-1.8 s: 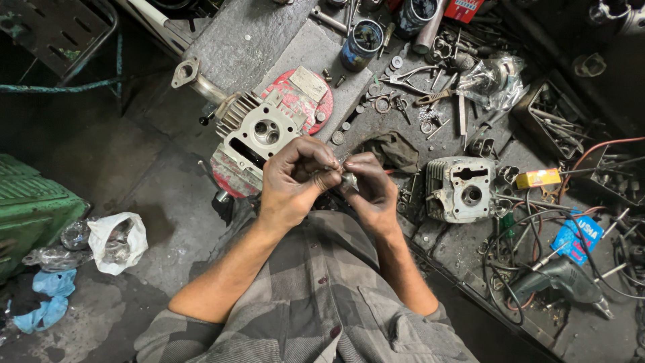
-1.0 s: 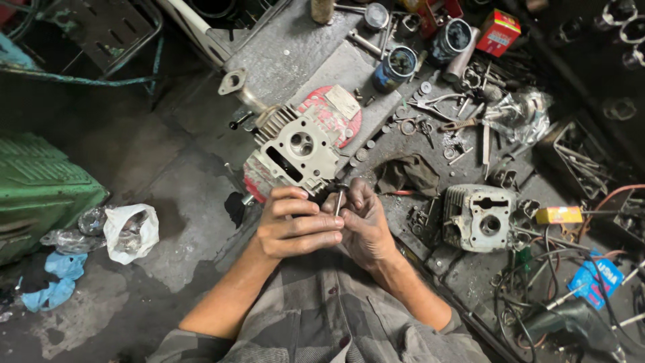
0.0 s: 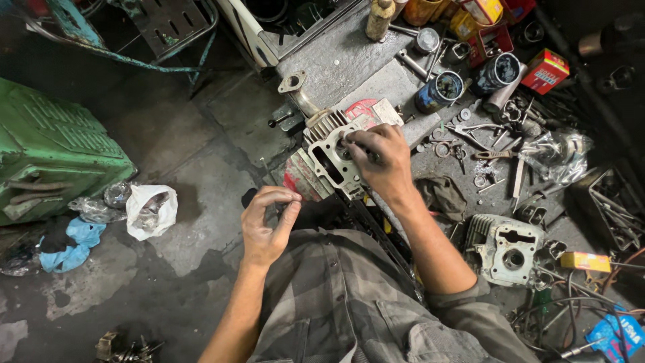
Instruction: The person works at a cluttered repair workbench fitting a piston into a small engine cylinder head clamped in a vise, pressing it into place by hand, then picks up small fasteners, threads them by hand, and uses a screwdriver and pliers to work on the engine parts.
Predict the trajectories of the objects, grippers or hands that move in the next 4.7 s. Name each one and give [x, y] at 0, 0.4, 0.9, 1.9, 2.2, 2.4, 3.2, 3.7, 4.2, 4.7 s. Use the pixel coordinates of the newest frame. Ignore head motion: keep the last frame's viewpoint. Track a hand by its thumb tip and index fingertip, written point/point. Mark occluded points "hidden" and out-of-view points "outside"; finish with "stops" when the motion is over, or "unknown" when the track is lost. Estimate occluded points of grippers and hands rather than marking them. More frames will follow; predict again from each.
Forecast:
small engine valve: [346, 143] [353, 154] [349, 151] [349, 152] [348, 151] [347, 150] [350, 150] [400, 169] [443, 186] [437, 192]
left hand: [297, 202]/[288, 197] [291, 162]/[281, 144] [323, 137]/[329, 126] [320, 140]/[333, 124] [320, 140]/[332, 127] [320, 139]/[330, 130] [320, 139]/[332, 123] [325, 136]/[326, 118] [326, 143]/[331, 118] [319, 147]/[326, 121]
right hand: [350, 147]/[352, 135] [356, 177]/[355, 162] [345, 172]/[349, 161] [345, 164]/[347, 163] [343, 161]/[345, 162] [342, 161]/[344, 161] [347, 158]/[350, 157] [363, 172]/[369, 153] [454, 198]/[461, 197] [438, 198]/[448, 188]

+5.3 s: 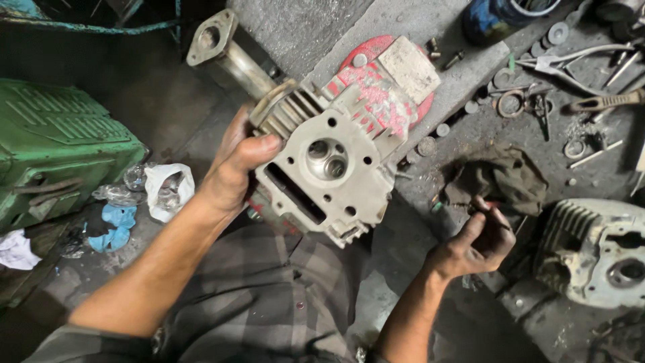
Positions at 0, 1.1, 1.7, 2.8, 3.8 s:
dark greasy rag: [496, 178] [496, 178] [496, 178] [488, 254] [570, 315]
left hand: [271, 144]/[289, 99] [270, 145]/[231, 97] [261, 122]/[231, 82] unknown
right hand: [481, 214]/[491, 210] [450, 193]/[456, 184] [451, 77]/[462, 65] [533, 277]/[570, 278] [637, 334]/[644, 304]

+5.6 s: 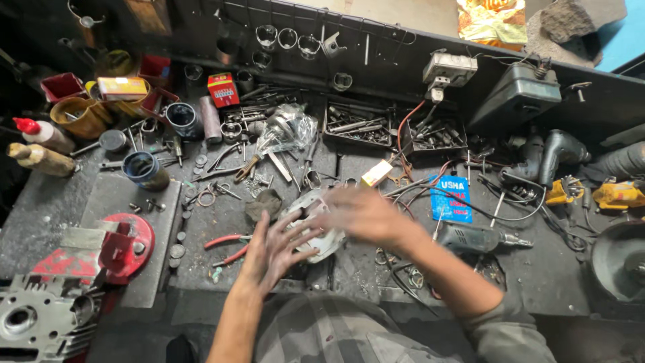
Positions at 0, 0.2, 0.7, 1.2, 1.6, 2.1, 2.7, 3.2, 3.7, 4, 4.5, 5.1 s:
dark greasy rag: [263, 207] [263, 207] [263, 207] [263, 207] [263, 207] [263, 207] [263, 207] [261, 231] [242, 170] stops
red-handled pliers: [234, 246] [234, 246] [234, 246] [234, 246] [234, 246] [234, 246] [234, 246] [234, 246] [232, 248] [240, 250] [282, 194] [290, 240]
steel valve seat cutter holder: hidden [290, 291] [301, 283] [269, 234] [267, 236] [250, 236] hidden hidden hidden [184, 280] [176, 251] [223, 239]
thin steel handle rod: hidden hidden [334, 215] [326, 220] [299, 232] [284, 237] [218, 237] [204, 264] [210, 285] [126, 310] [136, 285] [197, 280]
left hand: [264, 218]/[296, 217] [270, 206]/[289, 216] [290, 243]/[307, 239] [284, 227]/[280, 207] [266, 227]/[260, 208] [246, 230]/[239, 212] [233, 248]/[238, 254] [211, 275]/[211, 273] [213, 297]/[214, 296] [151, 299]/[176, 284] [154, 265]/[176, 236] [231, 244]/[225, 229]
right hand: [343, 215]/[334, 208] [334, 237]/[328, 238] [396, 209]/[398, 208] [388, 222]/[396, 222] [361, 242]/[363, 246] [340, 248]/[340, 256] [277, 269]/[264, 245] [267, 214]/[249, 204] [265, 244]/[256, 234] [261, 260]/[267, 246] [298, 223]/[285, 210] [309, 264]/[292, 248]

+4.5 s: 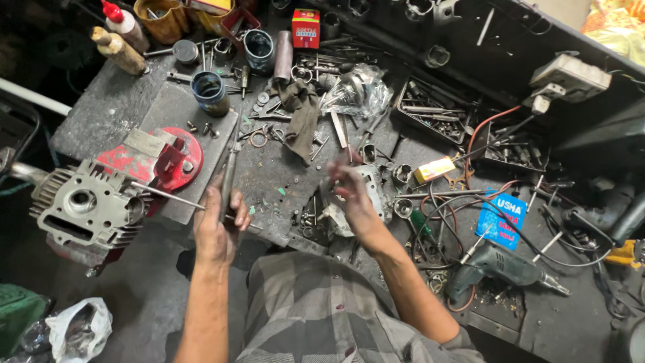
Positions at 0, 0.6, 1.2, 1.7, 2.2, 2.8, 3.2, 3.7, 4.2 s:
red-handled pliers: [350, 161] [336, 207] [339, 219] [339, 220] [345, 251] [293, 204] [264, 174] stops
steel valve seat cutter holder: [228, 182] [271, 185] [301, 199] [305, 203] [311, 213] [232, 171] [252, 224] [282, 210] [284, 212]
thin steel handle rod: [186, 202] [238, 214] [300, 239] [302, 241] [276, 257] [196, 198] [218, 227] [248, 197] [250, 200]
left hand: [207, 189]/[229, 167] [278, 192]/[275, 175] [303, 208]/[302, 185] [306, 213]/[308, 192] [304, 225]/[304, 210] [212, 174]/[244, 174] [237, 204]/[240, 213] [276, 179]/[280, 195] [276, 179]/[280, 196]
right hand: [350, 194]/[339, 176] [344, 235]/[330, 214] [354, 251]/[331, 216] [352, 250]/[329, 216] [349, 281]/[326, 242] [290, 221]/[282, 196] [304, 189]/[286, 203] [309, 223]/[307, 225] [307, 228]/[304, 224]

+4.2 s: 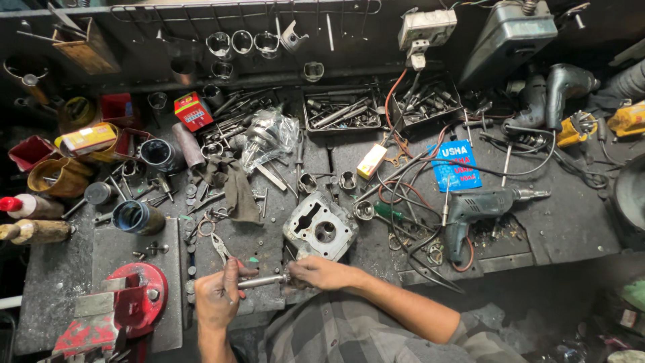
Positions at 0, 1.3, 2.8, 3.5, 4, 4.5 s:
steel valve seat cutter holder: [260, 281] [252, 287] [244, 303] [251, 266] [272, 252] [237, 284]
thin steel handle rod: [221, 292] [209, 298] [202, 327] [218, 301] [242, 272] [208, 313]
round metal cutter head: hidden hidden hidden [353, 145] [339, 127] hidden
left hand: [233, 260]/[249, 269] [221, 264]/[242, 273] [210, 293]/[234, 295] [243, 278]/[251, 262] [280, 255]/[277, 239] [244, 286]/[239, 272]
right hand: [290, 282]/[287, 278] [287, 288]/[283, 282] [308, 124]/[315, 109] [359, 143]/[346, 132] [335, 124]/[331, 120] [334, 106]/[334, 98]

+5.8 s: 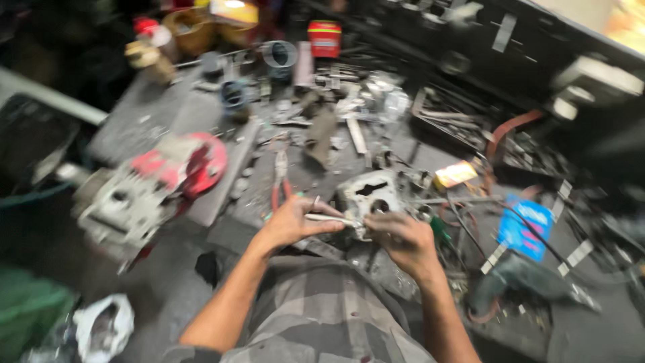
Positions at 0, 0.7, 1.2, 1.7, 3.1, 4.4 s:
steel valve seat cutter holder: [330, 219] [295, 271] [289, 288] [308, 292] [301, 342] outside
thin steel handle rod: [314, 203] [268, 265] [263, 281] [283, 273] [261, 331] outside
round metal cutter head: [371, 226] [344, 261] [333, 278] [344, 285] [328, 336] outside
left hand: [338, 229]/[340, 219] [300, 279]/[301, 264] [292, 299]/[293, 285] [310, 303]/[309, 292] [289, 347]/[292, 331] outside
right hand: [377, 236]/[370, 222] [352, 238]/[359, 279] [334, 287]/[328, 274] [344, 294]/[343, 292] [340, 313]/[339, 346] outside

